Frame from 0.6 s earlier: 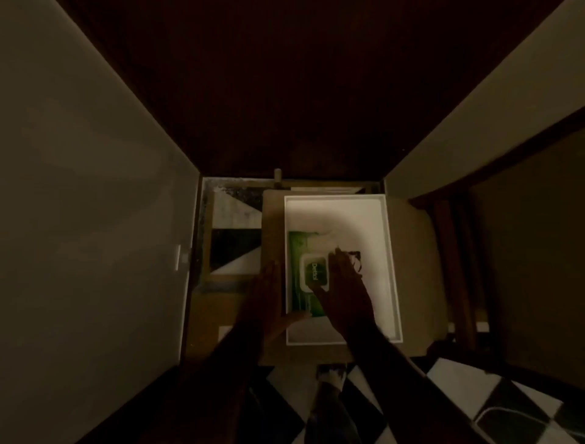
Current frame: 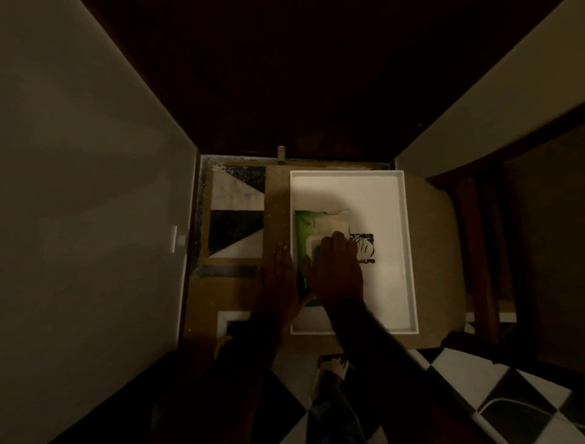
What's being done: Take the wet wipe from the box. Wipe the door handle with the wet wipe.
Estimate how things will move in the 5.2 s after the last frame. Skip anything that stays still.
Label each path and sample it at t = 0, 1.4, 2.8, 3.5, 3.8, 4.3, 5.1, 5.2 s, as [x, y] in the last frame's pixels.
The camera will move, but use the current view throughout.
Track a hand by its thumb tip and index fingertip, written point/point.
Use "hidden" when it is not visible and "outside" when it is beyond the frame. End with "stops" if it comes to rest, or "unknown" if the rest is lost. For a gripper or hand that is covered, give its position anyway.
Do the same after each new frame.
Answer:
white wet wipe: [330, 225] [278, 215] hidden hidden hidden hidden hidden hidden
left hand: [321, 290]/[287, 257] [273, 213]/[273, 211] unknown
right hand: [306, 255]/[326, 250] [311, 285]/[319, 262] unknown

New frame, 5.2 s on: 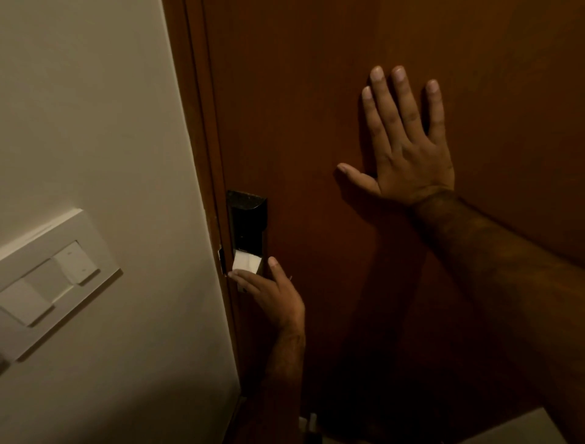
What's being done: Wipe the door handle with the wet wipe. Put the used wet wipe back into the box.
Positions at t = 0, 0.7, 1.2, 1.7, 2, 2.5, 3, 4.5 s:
white wet wipe: [246, 263] [256, 270] [254, 278] [273, 284] [286, 285] [303, 315] [300, 317] outside
left hand: [274, 257]/[237, 267] [297, 278]/[250, 272] [275, 269]/[243, 276] [287, 277]/[266, 278] [264, 286]/[283, 286] [298, 328]/[296, 314] [293, 326]/[290, 303] outside
right hand: [343, 161]/[375, 83] [342, 163]/[376, 82] [341, 164]/[376, 83] [341, 163]/[376, 83] [342, 162]/[378, 82] [340, 162]/[376, 87] [307, 301]/[322, 279] outside

